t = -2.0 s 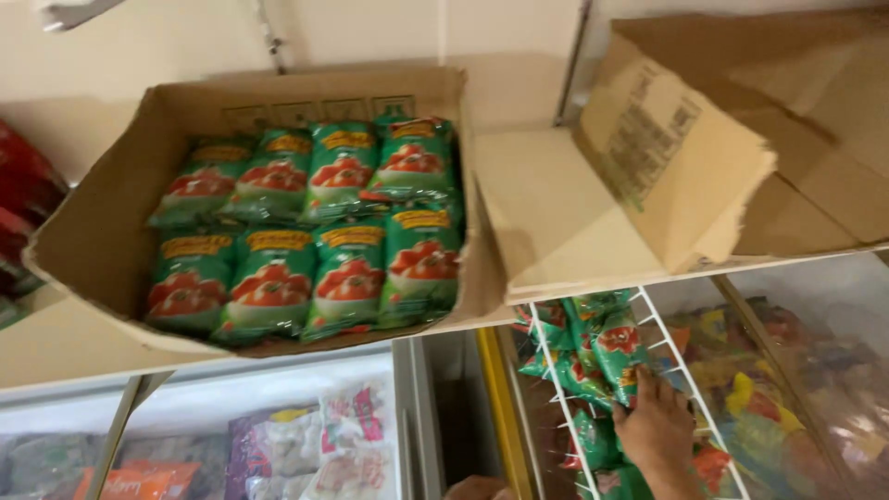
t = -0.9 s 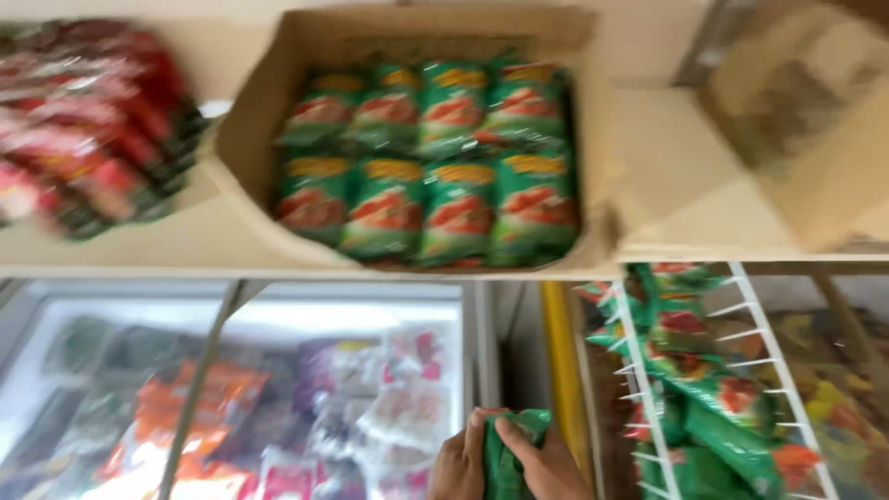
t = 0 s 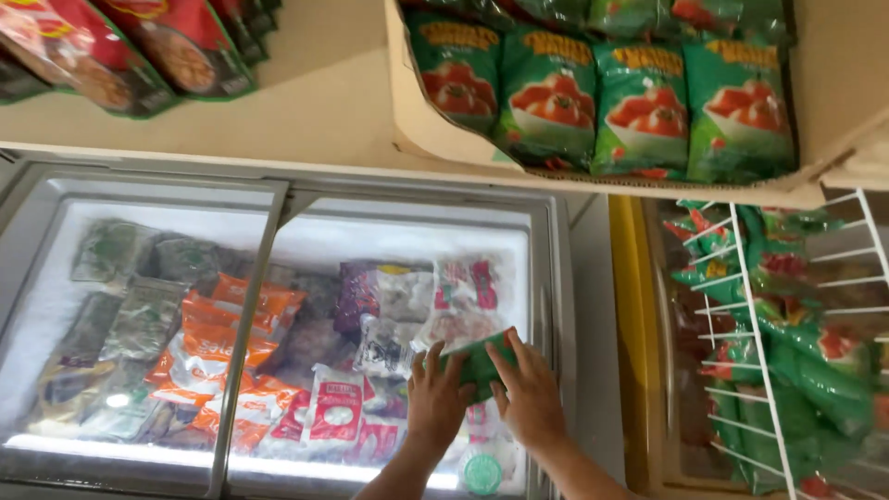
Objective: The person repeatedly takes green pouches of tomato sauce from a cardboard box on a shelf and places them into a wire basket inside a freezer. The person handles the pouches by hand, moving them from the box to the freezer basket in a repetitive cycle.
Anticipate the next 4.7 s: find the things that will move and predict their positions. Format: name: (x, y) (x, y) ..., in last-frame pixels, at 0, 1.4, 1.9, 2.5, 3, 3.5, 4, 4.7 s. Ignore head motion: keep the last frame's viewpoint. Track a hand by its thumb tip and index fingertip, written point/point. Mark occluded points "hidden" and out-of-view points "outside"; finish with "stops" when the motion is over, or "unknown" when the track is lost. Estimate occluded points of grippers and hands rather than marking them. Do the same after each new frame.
green tomato sauce pouch: (482, 365) (480, 324) (480, 332) (469, 331) stops
left hand: (469, 387)/(463, 350) (452, 319)/(465, 319) (445, 315)/(447, 306) (464, 364)/(413, 309) (458, 377)/(451, 323) (454, 367)/(458, 340) (433, 342)/(428, 319) (454, 358)/(455, 326)
right hand: (499, 379)/(499, 346) (515, 327)/(508, 320) (515, 321)/(515, 317) (470, 365)/(512, 324) (460, 379)/(471, 330) (458, 384)/(469, 326) (484, 350)/(483, 324) (475, 355)/(473, 329)

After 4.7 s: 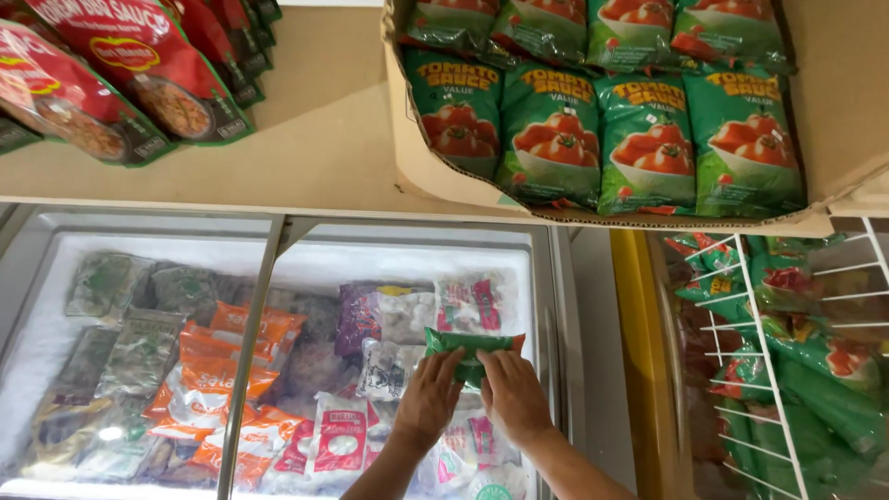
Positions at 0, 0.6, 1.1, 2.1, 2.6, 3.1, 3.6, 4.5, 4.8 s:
green tomato sauce pouch: (472, 356) (472, 356) (485, 376) (490, 408) (487, 404) (505, 409) (567, 305) (471, 100) (447, 72)
left hand: (462, 384)/(463, 351) (458, 379)/(438, 383) (426, 354)/(432, 386) (477, 355)/(486, 362) (460, 339)/(473, 363) (497, 356)/(491, 358) (598, 233)/(581, 182) (510, 164)/(458, 60) (483, 166)/(452, 49)
right hand: (484, 381)/(481, 355) (473, 397)/(462, 325) (488, 362)/(475, 367) (488, 418)/(488, 445) (486, 371)/(496, 384) (512, 375)/(496, 377) (623, 284)/(586, 232) (467, 65)/outside (455, 69)/(484, 0)

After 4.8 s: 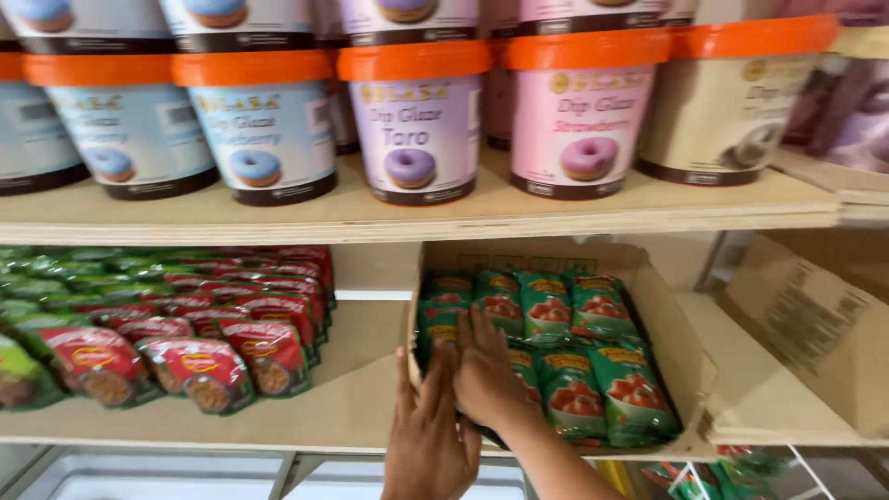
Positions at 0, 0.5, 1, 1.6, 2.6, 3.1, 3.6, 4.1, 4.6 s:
left hand: (469, 420)/(448, 355) (479, 428)/(452, 367) outside outside outside outside outside outside outside
right hand: (450, 352)/(465, 314) (451, 355)/(462, 310) outside outside outside outside outside outside outside

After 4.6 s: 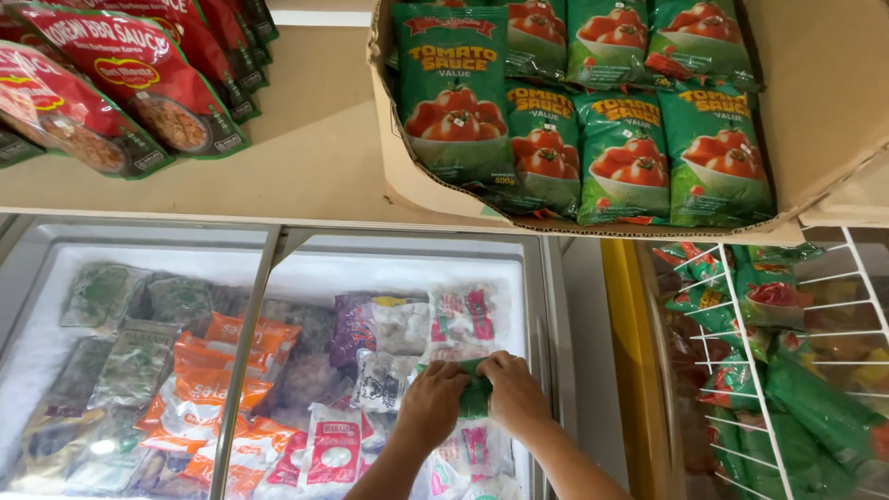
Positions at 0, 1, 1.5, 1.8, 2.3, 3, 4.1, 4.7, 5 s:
left hand: (456, 391)/(464, 386) (433, 387)/(440, 385) (472, 438)/(458, 376) (464, 416)/(445, 361) (456, 415)/(453, 407) (467, 438)/(469, 418) (448, 378)/(448, 356) (425, 365)/(427, 362) (422, 364)/(426, 365)
right hand: (491, 395)/(482, 372) (499, 384)/(503, 378) (458, 431)/(472, 376) (472, 389)/(506, 337) (476, 414)/(480, 411) (487, 435)/(487, 405) (520, 374)/(520, 369) (516, 388)/(516, 378) (523, 365)/(520, 361)

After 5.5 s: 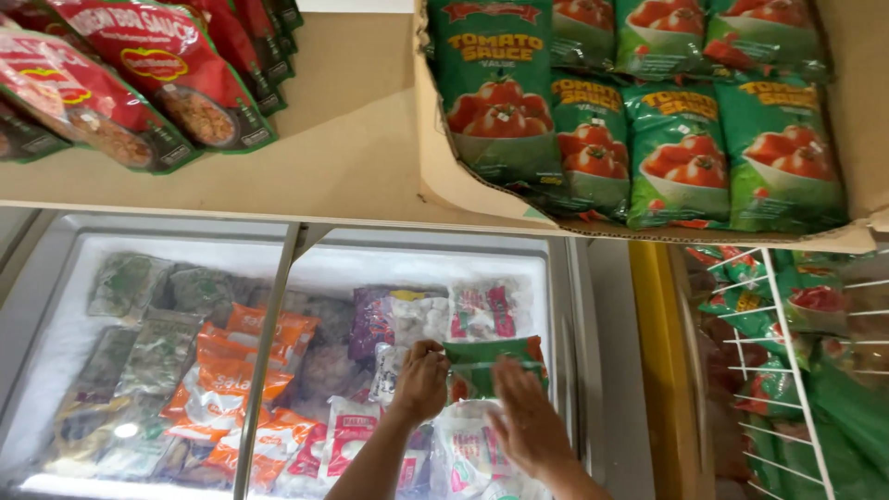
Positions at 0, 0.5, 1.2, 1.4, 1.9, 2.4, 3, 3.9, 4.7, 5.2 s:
green tomato sauce pouch: (495, 368) (494, 368) (494, 364) (494, 366) (489, 368) (492, 370) (493, 379) (479, 404) (525, 417) (557, 388)
left hand: (444, 364)/(447, 366) (444, 358)/(447, 358) (445, 360)/(446, 358) (468, 368)/(458, 351) (465, 382)/(459, 355) (472, 381)/(460, 378) (501, 411)/(489, 346) (485, 374)/(454, 352) (523, 384)/(524, 403) (573, 360)/(546, 370)
right hand: (481, 419)/(488, 371) (496, 389)/(545, 352) (482, 399)/(503, 346) (484, 424)/(497, 356) (497, 377)/(504, 347) (501, 385)/(505, 378) (495, 426)/(514, 351) (492, 418)/(471, 419) (552, 390)/(541, 400) (588, 374)/(577, 375)

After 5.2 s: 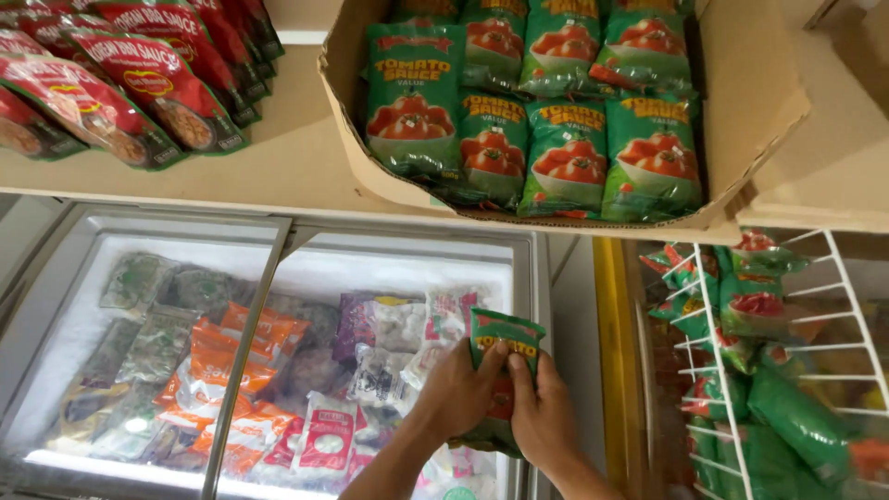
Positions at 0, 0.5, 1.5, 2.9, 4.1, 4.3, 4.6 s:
green tomato sauce pouch: (500, 381) (582, 239) (490, 128) stops
green tomato sauce pouch: (810, 424) (810, 424) hidden (804, 389) (529, 402) (491, 406) (450, 388)
left hand: (498, 346)/(482, 359) (596, 195)/(571, 193) (509, 113)/(484, 43) (817, 437)/(771, 379) (518, 354)/(478, 335) (488, 370)/(454, 354) (453, 372)/(470, 390)
right hand: (514, 361)/(510, 364) (644, 260)/(669, 195) (539, 140)/(555, 83) (790, 394)/(792, 377) (542, 404)/(532, 413) (489, 415)/(490, 401) (468, 397)/(466, 380)

